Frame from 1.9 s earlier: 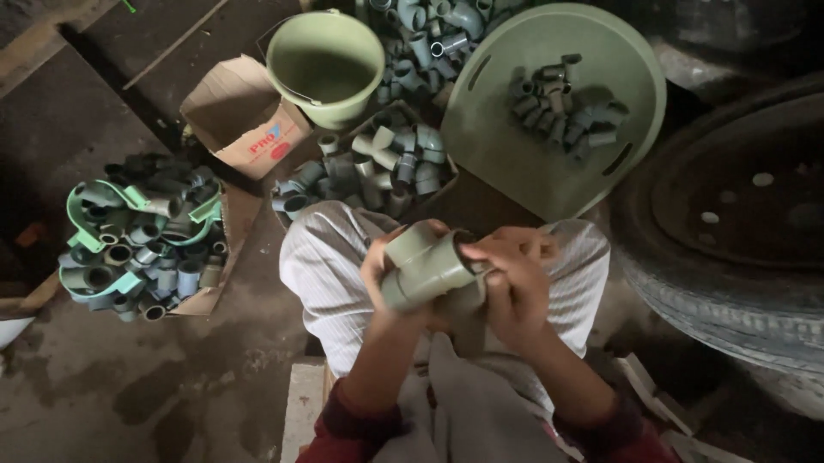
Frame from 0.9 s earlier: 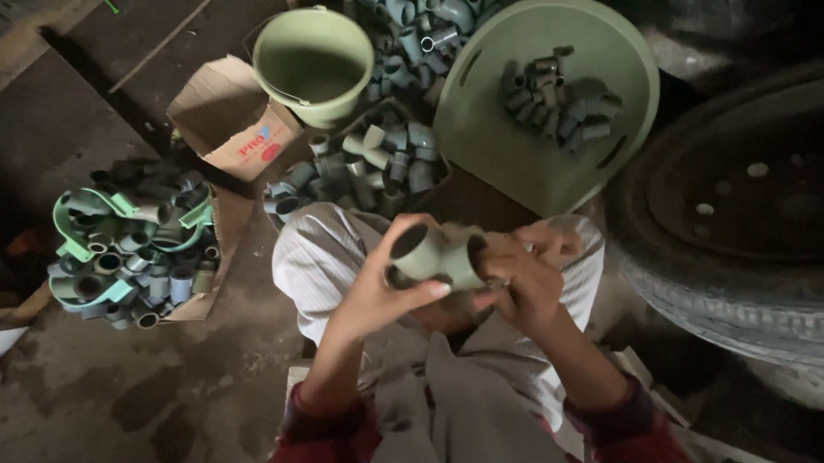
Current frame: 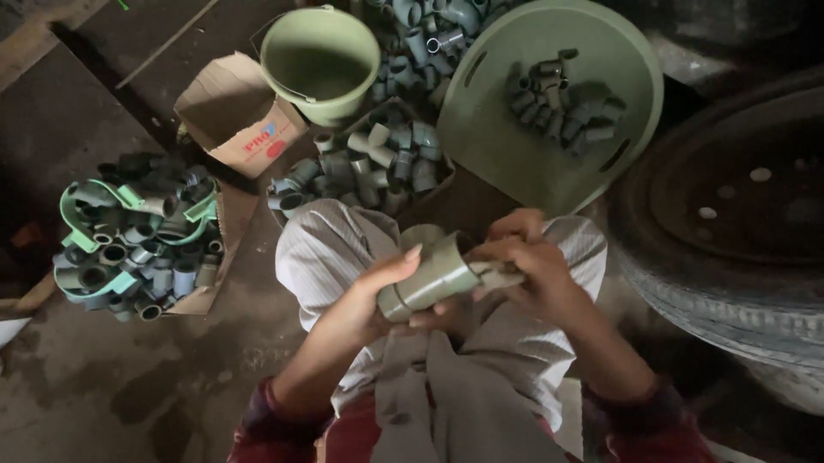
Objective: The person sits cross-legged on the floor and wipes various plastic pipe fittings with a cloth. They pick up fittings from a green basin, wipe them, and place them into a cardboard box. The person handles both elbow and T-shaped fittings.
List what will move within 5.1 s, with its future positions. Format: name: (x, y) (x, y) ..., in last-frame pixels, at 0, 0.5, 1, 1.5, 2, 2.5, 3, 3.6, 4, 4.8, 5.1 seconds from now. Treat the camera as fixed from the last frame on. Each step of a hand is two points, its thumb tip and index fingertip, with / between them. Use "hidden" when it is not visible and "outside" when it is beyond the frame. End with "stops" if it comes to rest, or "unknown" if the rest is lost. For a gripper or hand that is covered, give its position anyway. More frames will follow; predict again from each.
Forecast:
green T-shaped pipe fitting: (429, 275) (437, 243) (450, 242) (438, 246) (443, 269) (440, 250) (425, 222) (436, 233) (429, 234) (438, 227) (433, 225)
beige wiping cloth: (494, 277) (493, 256) (483, 267) (535, 226) (472, 294) (477, 246) (450, 244) (508, 227) (470, 246) (475, 218) (481, 265)
left hand: (417, 247)/(460, 271) (445, 255)/(430, 208) (462, 265)/(443, 222) (445, 272)/(430, 226) (458, 288)/(434, 241) (452, 288)/(423, 234) (417, 240)/(413, 213) (380, 215)/(439, 201) (378, 231)/(399, 198) (427, 248)/(409, 196) (473, 254)/(387, 190)
right hand: (476, 290)/(471, 253) (482, 265)/(476, 243) (489, 226)/(471, 245) (603, 179)/(555, 183) (488, 240)/(460, 236) (496, 206)/(483, 233) (450, 263)/(446, 212) (517, 251)/(523, 213) (469, 259)/(465, 249) (470, 236)/(468, 234) (469, 256)/(466, 248)

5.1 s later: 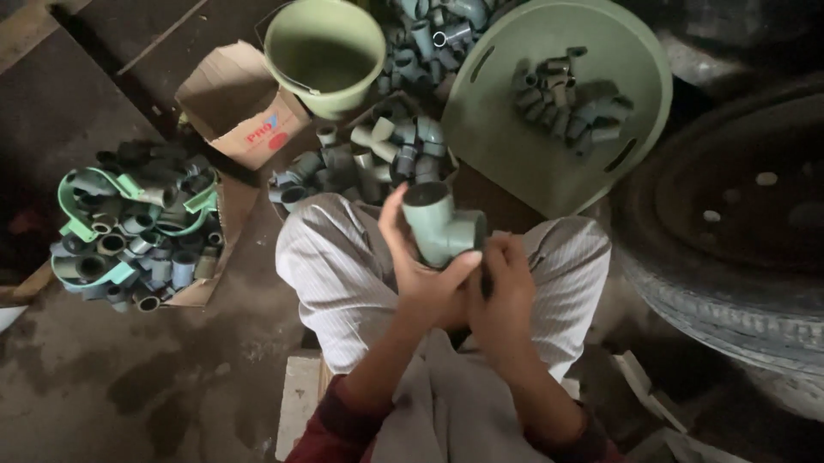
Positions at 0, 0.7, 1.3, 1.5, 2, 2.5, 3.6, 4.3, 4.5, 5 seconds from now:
green T-shaped pipe fitting: (442, 226) (428, 224) (438, 247) (439, 248) (433, 255) (428, 239) (402, 231) (408, 214) (424, 224) (411, 223)
beige wiping cloth: (488, 268) (440, 252) (466, 251) (467, 250) (472, 245) (477, 262) (467, 251) (527, 263) (532, 235) (461, 260)
left hand: (481, 257)/(396, 189) (382, 226)/(380, 202) (436, 236)/(406, 207) (436, 239)/(411, 211) (405, 240)/(410, 210) (397, 233)/(378, 202) (366, 213)/(375, 194) (358, 199)/(354, 172) (381, 209)/(373, 173) (419, 227)/(366, 188)
right hand: (476, 258)/(473, 251) (457, 282)/(434, 260) (496, 242)/(468, 233) (488, 237)/(468, 228) (485, 238)/(466, 230) (471, 265)/(474, 249) (487, 261)/(468, 248) (559, 267)/(574, 247) (465, 270)/(462, 249) (454, 256)/(440, 250)

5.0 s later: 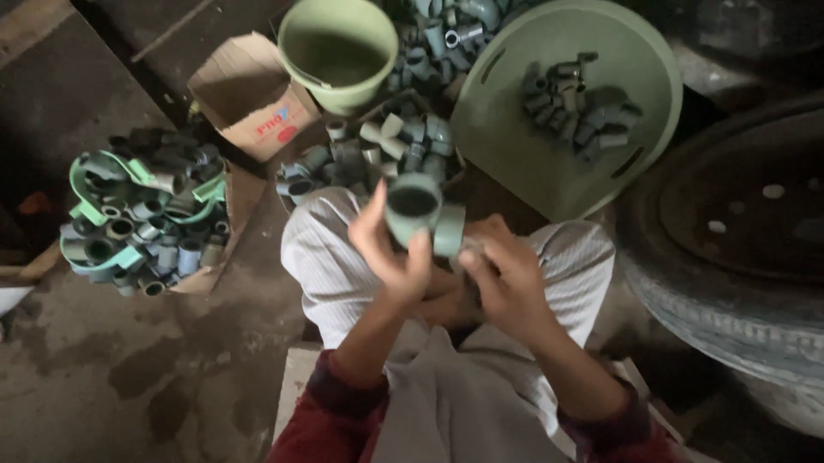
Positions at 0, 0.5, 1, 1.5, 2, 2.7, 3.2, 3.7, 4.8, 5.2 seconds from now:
green T-shaped pipe fitting: (424, 216) (449, 203) (448, 207) (439, 203) (454, 222) (469, 242) (467, 252) (457, 244) (437, 249) (432, 227)
beige wiping cloth: (471, 255) (539, 215) (489, 250) (509, 232) (486, 230) (508, 251) (515, 266) (559, 235) (488, 252) (449, 281)
left hand: (431, 220)/(380, 180) (389, 204)/(416, 190) (406, 200)/(430, 173) (411, 206)/(397, 163) (443, 230)/(417, 178) (471, 272)/(457, 192) (467, 288)/(463, 199) (472, 278)/(447, 217) (454, 240)/(418, 208) (352, 221)/(393, 177)
right hand: (465, 250)/(451, 244) (473, 248)/(468, 242) (493, 235)/(478, 235) (472, 268)/(456, 251) (499, 243)/(480, 226) (503, 259)/(501, 240) (506, 259)/(508, 239) (585, 243)/(600, 218) (527, 261)/(528, 236) (474, 285)/(461, 276)

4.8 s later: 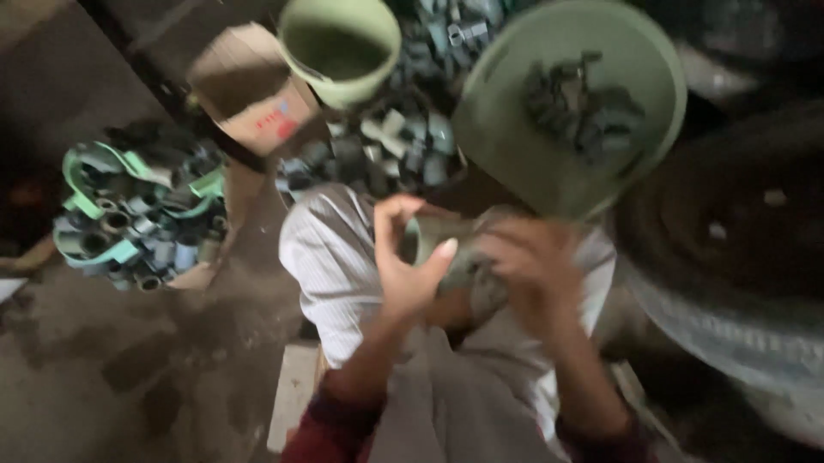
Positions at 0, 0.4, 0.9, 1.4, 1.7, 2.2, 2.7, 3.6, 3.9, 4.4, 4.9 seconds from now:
green T-shaped pipe fitting: (438, 247) (432, 225) (429, 224) (440, 251) (449, 248) (458, 268) (423, 238) (419, 226) (408, 234) (424, 227) (429, 243)
beige wiping cloth: (489, 251) (450, 280) (448, 227) (507, 229) (483, 231) (485, 244) (465, 217) (451, 258) (487, 251) (460, 249) (471, 263)
left hand: (455, 238)/(419, 206) (352, 218)/(393, 173) (398, 212)/(418, 203) (378, 209)/(443, 196) (400, 213)/(423, 201) (478, 348)/(453, 234) (370, 223)/(439, 201) (370, 222)/(421, 206) (348, 228)/(400, 208) (373, 224)/(425, 201) (434, 272)/(432, 233)
right hand: (528, 260)/(530, 235) (474, 284)/(461, 275) (429, 281)/(426, 242) (523, 246)/(515, 236) (496, 262)/(484, 237) (493, 294)/(477, 248) (470, 252)/(448, 219) (452, 292)/(423, 264) (497, 258)/(472, 238) (461, 270)/(451, 243) (460, 250)/(468, 235)

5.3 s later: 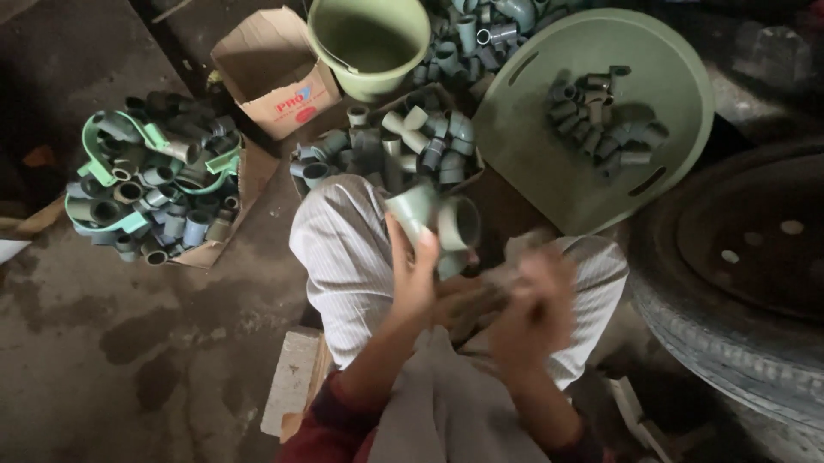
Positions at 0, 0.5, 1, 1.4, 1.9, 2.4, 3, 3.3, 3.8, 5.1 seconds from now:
green T-shaped pipe fitting: (436, 226) (432, 217) (370, 197) (385, 179) (433, 85) (420, 107) (429, 103) stops
beige wiping cloth: (512, 268) (472, 245) (492, 222) (420, 186) (436, 145) (434, 154) (442, 150) (473, 157) (602, 159) (557, 218)
blue-gray straight pipe coupling: (612, 165) (612, 165) (612, 165) (612, 165) (612, 165) (612, 165) (612, 165) hidden hidden (508, 176)
left hand: (424, 238)/(382, 218) (412, 231)/(423, 213) (365, 196)/(364, 190) (390, 167)/(344, 155) (413, 78)/(410, 56) (399, 100)/(410, 87) (426, 101)/(431, 70) (451, 92)/(452, 81) (573, 167)/(596, 153) (526, 157)/(538, 151)
right hand: (526, 281)/(525, 261) (468, 269)/(438, 258) (486, 215)/(483, 200) (408, 172)/(411, 170) (440, 86)/(450, 76) (427, 113)/(427, 104) (450, 101)/(450, 89) (495, 113)/(483, 114) (595, 142)/(594, 166) (547, 200)/(555, 224)

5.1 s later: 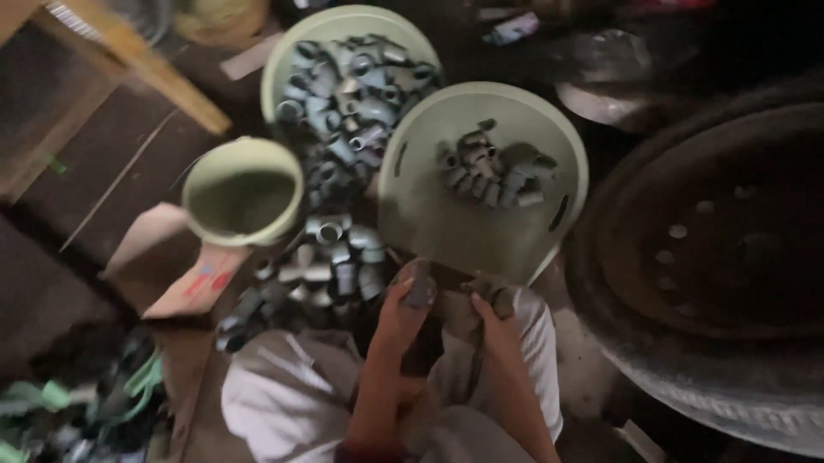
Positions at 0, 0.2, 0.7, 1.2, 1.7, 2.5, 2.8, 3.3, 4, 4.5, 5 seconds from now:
beige wiping cloth: (487, 298) (474, 316) (364, 428) (373, 427) outside outside outside (375, 461) (365, 428) outside (367, 458)
blue-gray straight pipe coupling: (417, 286) (385, 333) (356, 405) (363, 427) (349, 440) (339, 422) (360, 444) (349, 453) outside (339, 452) (340, 434)
left hand: (414, 278)/(425, 265) (365, 336)/(383, 317) (276, 453)/(351, 405) outside/(319, 423) outside/(306, 455) outside/(285, 454) outside/(294, 459) outside outside outside outside
right hand: (464, 292)/(492, 299) (501, 287)/(493, 279) (364, 462)/(358, 455) (371, 443)/(348, 440) outside outside outside outside (387, 458)/(346, 461) outside outside

